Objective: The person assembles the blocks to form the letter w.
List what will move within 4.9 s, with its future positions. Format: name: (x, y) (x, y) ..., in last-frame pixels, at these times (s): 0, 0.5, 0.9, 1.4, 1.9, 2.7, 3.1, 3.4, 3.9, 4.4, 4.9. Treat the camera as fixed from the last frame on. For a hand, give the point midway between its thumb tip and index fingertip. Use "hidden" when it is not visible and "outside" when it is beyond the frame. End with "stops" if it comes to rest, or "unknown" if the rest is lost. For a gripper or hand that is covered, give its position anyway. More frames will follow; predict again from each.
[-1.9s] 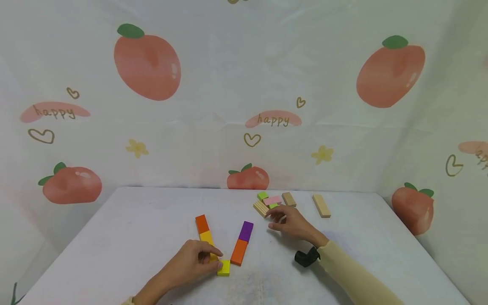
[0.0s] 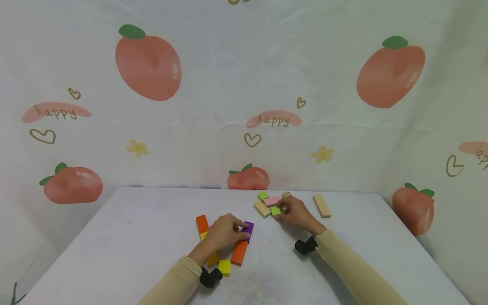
small green square block: (276, 211) (275, 213) (268, 218) (261, 222) stops
right hand: (275, 214) (273, 215) (266, 219) (260, 223) (258, 222) (256, 224) (258, 220) (259, 209) (260, 208) (261, 207) (267, 214)

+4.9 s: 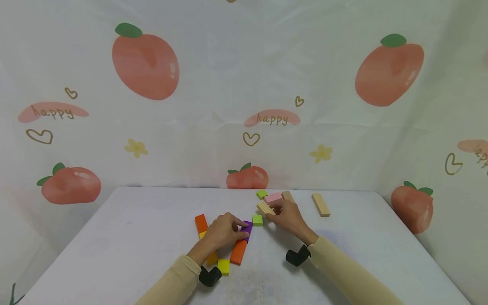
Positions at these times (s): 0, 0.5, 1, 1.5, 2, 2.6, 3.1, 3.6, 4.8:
striped wooden block: (265, 208) (272, 225) (272, 230) stops
pink block: (273, 198) (273, 198) (273, 198) (273, 198) (273, 198) (273, 198) (272, 199) (272, 200) (282, 218)
right hand: (265, 213) (272, 231) (273, 237) (271, 237) (270, 236) (274, 209) (272, 199) (270, 203) (280, 220)

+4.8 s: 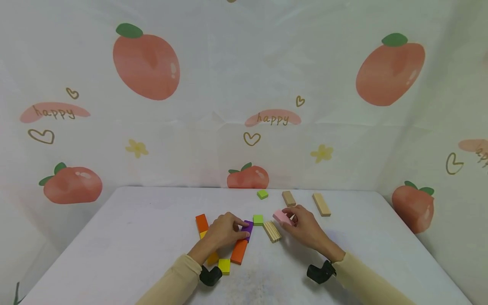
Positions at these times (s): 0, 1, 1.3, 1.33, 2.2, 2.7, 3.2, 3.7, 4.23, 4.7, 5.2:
pink block: (282, 218) (284, 248) (283, 248) (283, 248) (283, 248) (286, 251) stops
small green square block: (262, 194) (262, 194) (262, 194) (262, 194) (262, 194) (262, 194) (262, 194) (262, 194) (262, 196) (272, 201) (277, 206)
right hand: (280, 220) (282, 252) (281, 252) (281, 252) (280, 251) (283, 244) (287, 223) (274, 200) (261, 199) (268, 203) (273, 209)

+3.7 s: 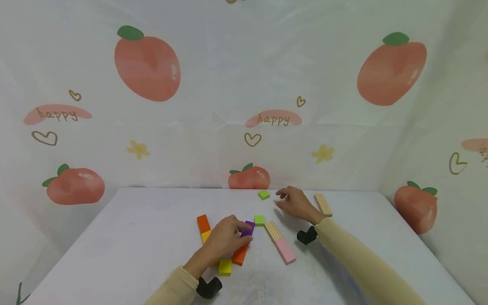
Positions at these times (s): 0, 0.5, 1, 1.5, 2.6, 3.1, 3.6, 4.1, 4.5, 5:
small green square block: (264, 194) (263, 197) (273, 201) (278, 206) (305, 261) (303, 265) stops
left hand: (250, 238) (273, 255) (282, 253) stops
right hand: (275, 201) (262, 200) (269, 203) (274, 210) (299, 265) (297, 269) (297, 269) (298, 268) (298, 268) (297, 220)

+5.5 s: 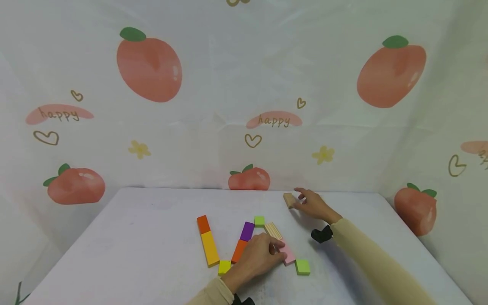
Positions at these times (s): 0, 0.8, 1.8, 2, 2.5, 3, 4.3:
short brown wooden block: (290, 200) (290, 201) (291, 205) (291, 205) (293, 209) (296, 215) (298, 217)
right hand: (292, 199) (288, 203) (289, 202) (293, 207) (294, 211) (297, 215) (295, 211)

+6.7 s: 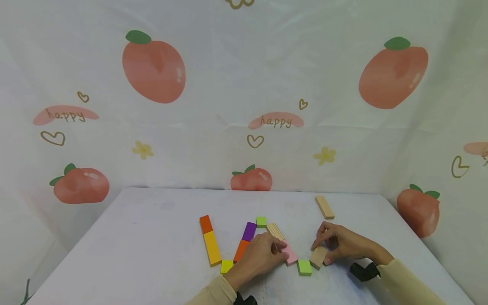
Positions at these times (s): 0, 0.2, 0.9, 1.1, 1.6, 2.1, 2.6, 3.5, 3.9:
long light wooden block: (325, 207) (325, 207) (325, 207) (325, 207) (325, 206) (326, 215) (328, 213) (334, 234) (333, 237)
right hand: (318, 258) (317, 258) (321, 236) (324, 214) (326, 204) (332, 209) (328, 216) (334, 235) (334, 238)

